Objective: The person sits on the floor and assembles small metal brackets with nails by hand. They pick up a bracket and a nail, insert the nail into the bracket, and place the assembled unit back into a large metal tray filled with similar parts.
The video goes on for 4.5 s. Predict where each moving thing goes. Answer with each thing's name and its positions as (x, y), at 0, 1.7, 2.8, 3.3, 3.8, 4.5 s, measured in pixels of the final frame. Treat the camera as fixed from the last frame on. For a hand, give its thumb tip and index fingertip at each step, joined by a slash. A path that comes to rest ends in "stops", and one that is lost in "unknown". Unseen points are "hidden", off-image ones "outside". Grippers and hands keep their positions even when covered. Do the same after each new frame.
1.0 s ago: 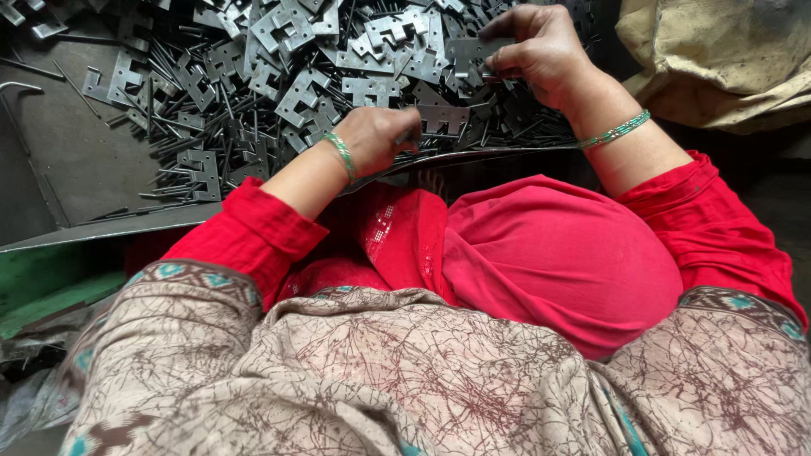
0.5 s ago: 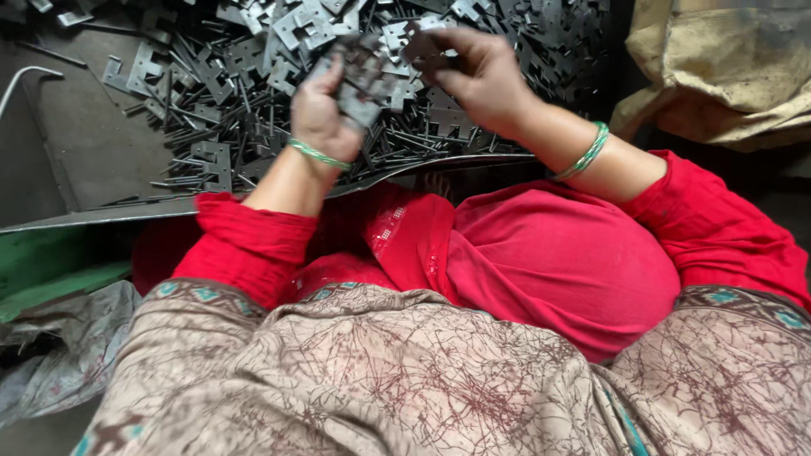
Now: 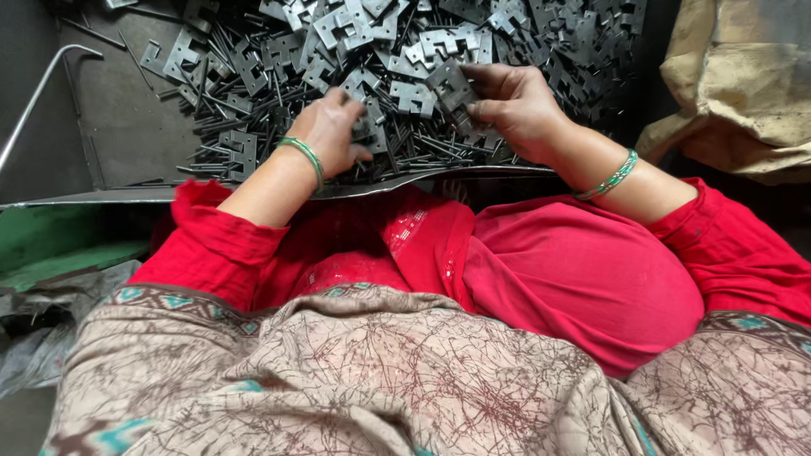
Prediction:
notched metal hinge bracket: (452, 91) (537, 73) hidden hidden hidden hidden
small stack of metal brackets: (367, 124) (403, 118) (425, 158) hidden hidden hidden
notched metal hinge bracket: hidden hidden (413, 121) (458, 98) (467, 101) (467, 100)
small stack of metal brackets: hidden hidden hidden hidden (312, 83) (397, 169)
left hand: (367, 151)/(360, 110) (413, 124)/(409, 115) (383, 95)/(436, 100) (360, 103)/(347, 75) (322, 99)/(318, 78) (392, 162)/(395, 163)
right hand: (472, 106)/(458, 67) (512, 104)/(524, 69) (439, 161)/(407, 139) (475, 105)/(457, 81) (482, 108)/(467, 86) (481, 108)/(467, 86)

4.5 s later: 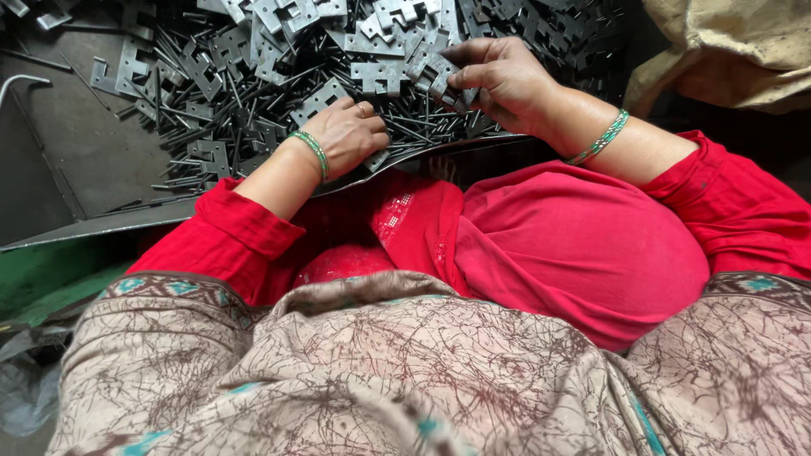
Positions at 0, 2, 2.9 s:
small stack of metal brackets: (375, 155) (349, 148) (377, 133)
left hand: (369, 148)/(373, 148) (336, 157)/(350, 137) (341, 87)/(390, 83)
right hand: (453, 81)/(436, 58) (527, 14)/outside (406, 132)/(365, 127)

